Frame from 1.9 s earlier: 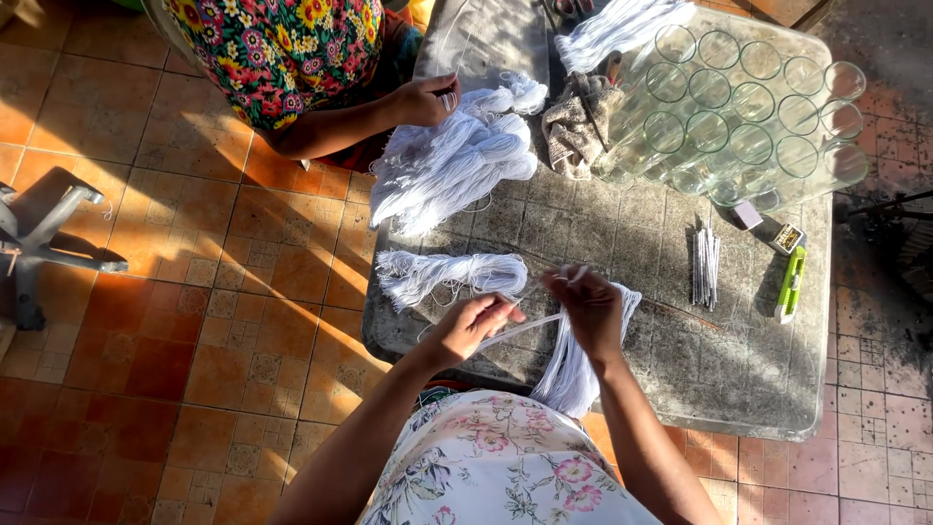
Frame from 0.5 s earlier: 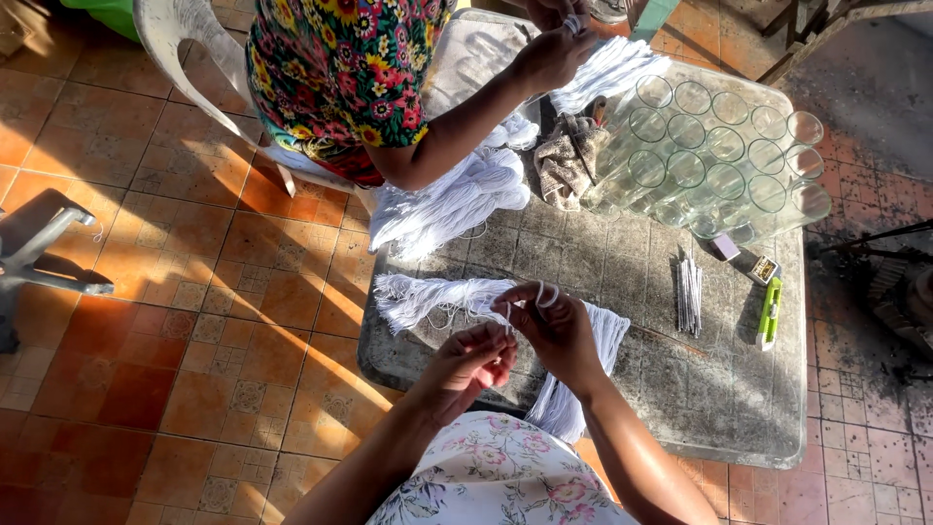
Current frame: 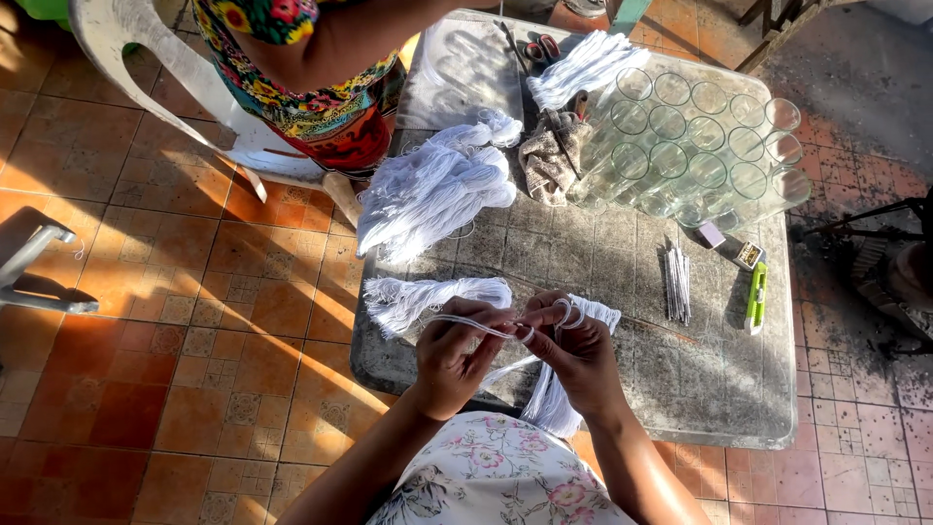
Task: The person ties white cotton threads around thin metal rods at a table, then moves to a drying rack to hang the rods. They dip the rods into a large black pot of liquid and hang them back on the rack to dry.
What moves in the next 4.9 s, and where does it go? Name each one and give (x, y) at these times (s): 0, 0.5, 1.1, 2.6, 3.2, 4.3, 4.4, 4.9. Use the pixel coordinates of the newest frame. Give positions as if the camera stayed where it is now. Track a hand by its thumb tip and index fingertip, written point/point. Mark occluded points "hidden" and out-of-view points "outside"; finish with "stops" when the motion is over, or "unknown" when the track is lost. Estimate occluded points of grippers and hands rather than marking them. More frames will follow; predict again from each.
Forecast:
thin bunch of white cotton threads: (519, 335) (537, 327) (543, 320) (540, 316) (532, 326) (565, 335) (546, 327) (502, 321)
left hand: (510, 328)/(516, 314) (520, 326)/(513, 329) (525, 329)/(523, 332) (510, 323)/(507, 330) (507, 309)/(504, 313) (452, 359)/(449, 358) (462, 337)/(461, 336) (458, 316)/(460, 312)
right hand: (516, 330)/(520, 326) (524, 331)/(534, 329) (531, 321)/(526, 335) (513, 332)/(516, 334) (562, 302)/(514, 304) (591, 309)/(574, 314) (531, 310)/(527, 317) (480, 311)/(485, 313)

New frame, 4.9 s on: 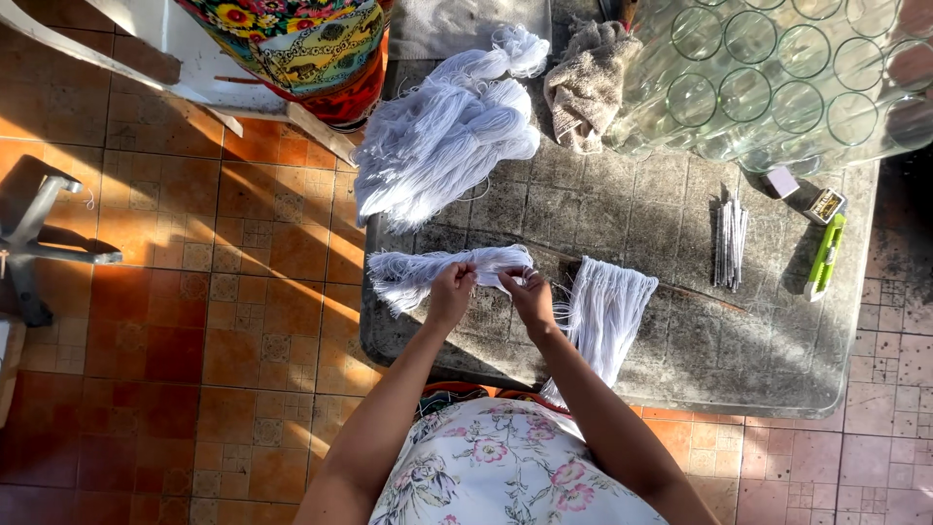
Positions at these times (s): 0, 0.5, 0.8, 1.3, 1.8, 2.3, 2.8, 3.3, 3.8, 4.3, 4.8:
thin bunch of white cotton threads: (522, 281) (575, 336) (601, 350) (546, 317) (525, 311) (529, 314) (530, 311) (534, 316) (513, 356) (541, 365) (537, 362)
left hand: (472, 275)/(475, 270) (482, 265)/(488, 257) (577, 349)/(598, 334) (467, 324)/(471, 340) (413, 310)/(408, 312) (432, 303)/(424, 300) (436, 310)/(432, 310) (450, 302)/(445, 303) (489, 329)/(494, 317) (534, 359)/(530, 359) (529, 359)/(524, 355)
right hand: (497, 273)/(502, 273) (586, 364)/(583, 356) (584, 329)/(599, 329) (574, 305)/(580, 305) (572, 297)/(577, 295) (584, 302)/(589, 300) (582, 306)/(585, 304) (580, 302)/(590, 292) (513, 353)/(518, 372) (518, 364)/(536, 399) (514, 366)/(530, 396)

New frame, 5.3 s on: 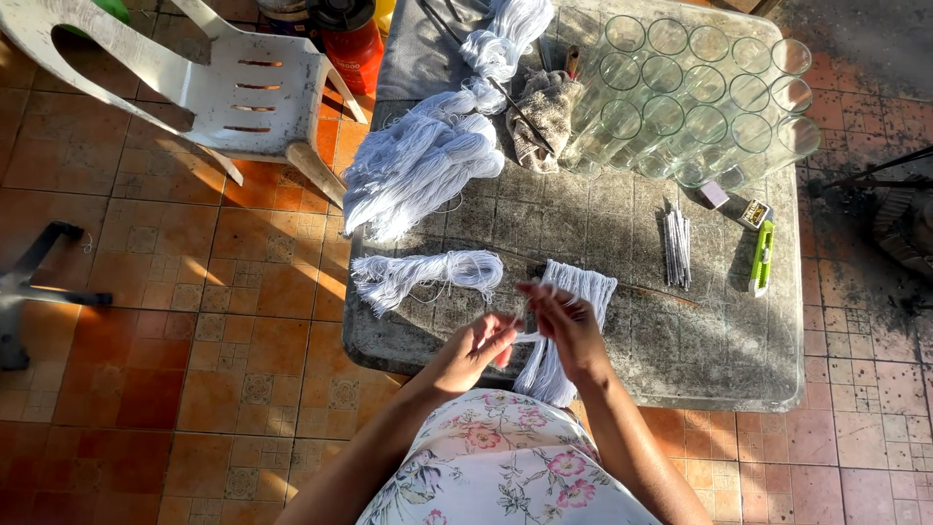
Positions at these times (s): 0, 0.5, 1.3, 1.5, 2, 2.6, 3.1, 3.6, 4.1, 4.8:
thin bunch of white cotton threads: (528, 335) (539, 282) (568, 294) (565, 316) (581, 315) (626, 316) (639, 314) (653, 319) (622, 314) (605, 317)
left hand: (510, 337)/(518, 335) (415, 266)/(420, 269) (534, 319)/(540, 323) (546, 319)/(549, 319) (566, 333)/(560, 329) (606, 311)/(611, 308) (621, 314)/(615, 319) (627, 319)/(620, 316) (606, 306)/(600, 312) (576, 294)/(575, 305)
right hand: (540, 291)/(524, 297) (677, 278)/(664, 273) (545, 296)/(546, 286) (555, 324)/(548, 315) (576, 311)/(581, 311) (616, 321)/(612, 320) (645, 310)/(627, 313) (637, 315)/(627, 317) (618, 314)/(605, 310) (590, 315)/(583, 320)

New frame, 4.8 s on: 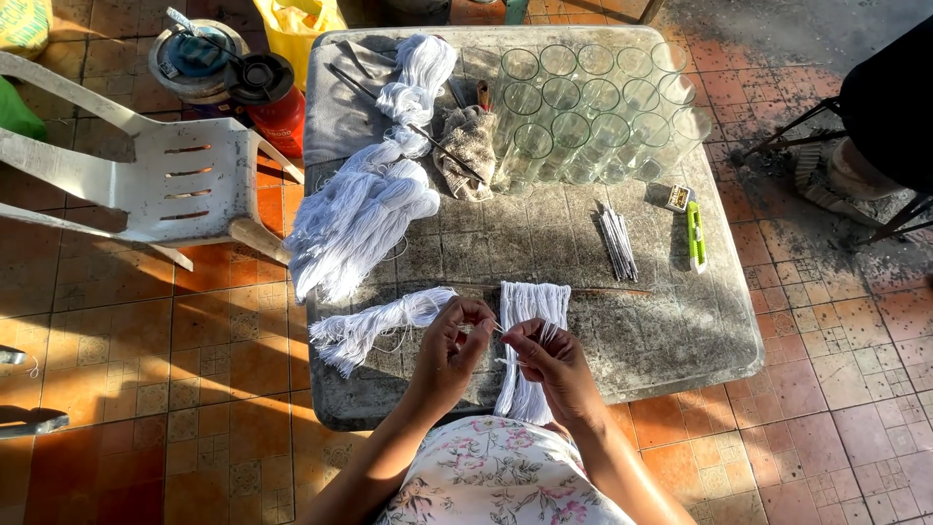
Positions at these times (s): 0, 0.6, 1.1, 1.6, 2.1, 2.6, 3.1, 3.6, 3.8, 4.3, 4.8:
thin bunch of white cotton threads: (522, 334) (509, 336) (487, 332) (495, 332) (492, 337) (502, 333) (501, 332) (499, 327) (494, 341) (502, 339) (507, 332)
left hand: (487, 320)/(491, 330) (483, 322)/(483, 329) (466, 317)/(469, 325) (472, 342)/(469, 340) (477, 346)/(474, 344) (446, 333)/(446, 335) (460, 329)/(459, 332) (481, 340)/(482, 342) (481, 349)/(481, 351) (476, 350)/(479, 363) (490, 348)/(491, 360)
right hand: (511, 335)/(507, 340) (499, 353)/(493, 353) (460, 344)/(463, 338) (480, 335)/(487, 339) (476, 334)/(483, 337) (487, 334)/(489, 337) (488, 335)/(489, 334) (510, 316)/(494, 323) (490, 326)/(497, 332) (518, 313)/(520, 319) (526, 308)/(521, 308)

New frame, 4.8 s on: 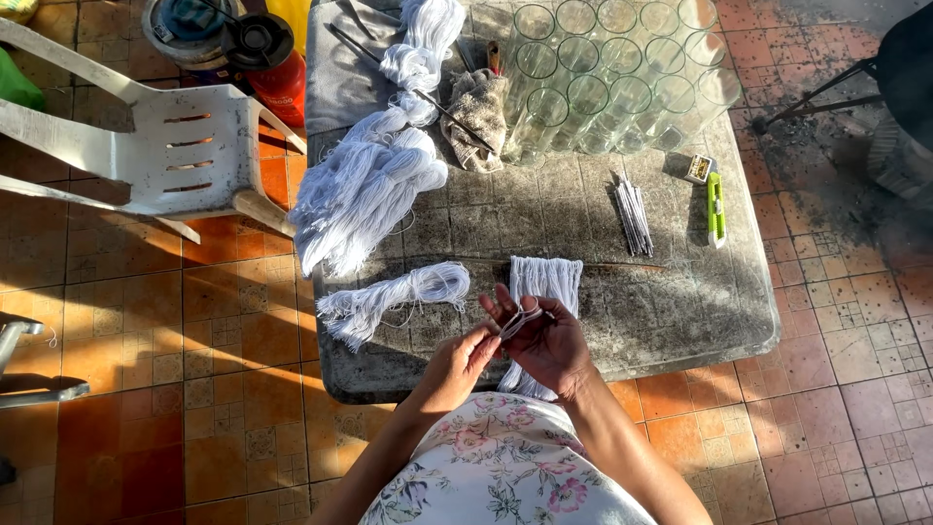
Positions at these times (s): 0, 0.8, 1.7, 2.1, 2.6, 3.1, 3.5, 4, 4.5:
thin bunch of white cotton threads: (515, 322) (473, 315) (495, 358) (502, 333) (468, 346) (429, 357) (437, 343) (488, 340) (475, 361)
left hand: (497, 339)/(497, 351) (422, 341)/(424, 338) (442, 303)/(458, 296) (414, 348)/(420, 342) (397, 376)/(393, 375) (394, 380)/(392, 384) (404, 348)/(402, 339) (462, 384)/(466, 381) (451, 360)/(461, 352)
right hand: (535, 297)/(529, 298) (448, 320)/(455, 312) (486, 352)/(482, 344) (558, 312)/(555, 307) (470, 347)/(470, 344) (418, 367)/(420, 364) (435, 347)/(435, 341) (475, 329)/(478, 334) (456, 358)/(463, 359)

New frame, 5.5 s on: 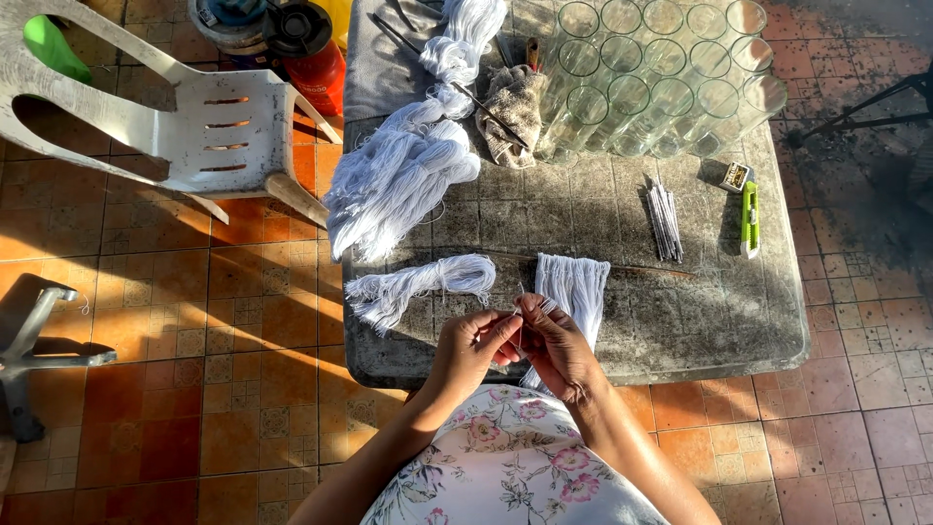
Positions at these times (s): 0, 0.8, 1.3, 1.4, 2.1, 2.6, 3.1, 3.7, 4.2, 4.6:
thin bunch of white cotton threads: (520, 321) (520, 316) (514, 317) (514, 318) (511, 323) (512, 322) (536, 297) (486, 329) (510, 316) (469, 274)
left hand: (518, 322)/(522, 321) (508, 330)/(511, 335) (501, 326)/(495, 338) (500, 328)/(491, 341) (501, 335)/(484, 357) (497, 340)/(482, 359) (433, 309)/(433, 330) (387, 268)/(384, 265) (437, 275)/(438, 269) (440, 283)/(431, 272)
right hand: (521, 298)/(515, 303) (512, 307)/(506, 315) (505, 312)/(500, 321) (504, 312)/(499, 320) (507, 310)/(501, 312) (510, 306)/(504, 309) (623, 262)/(619, 261) (549, 352)/(544, 354) (523, 330)/(525, 312) (458, 283)/(457, 278)

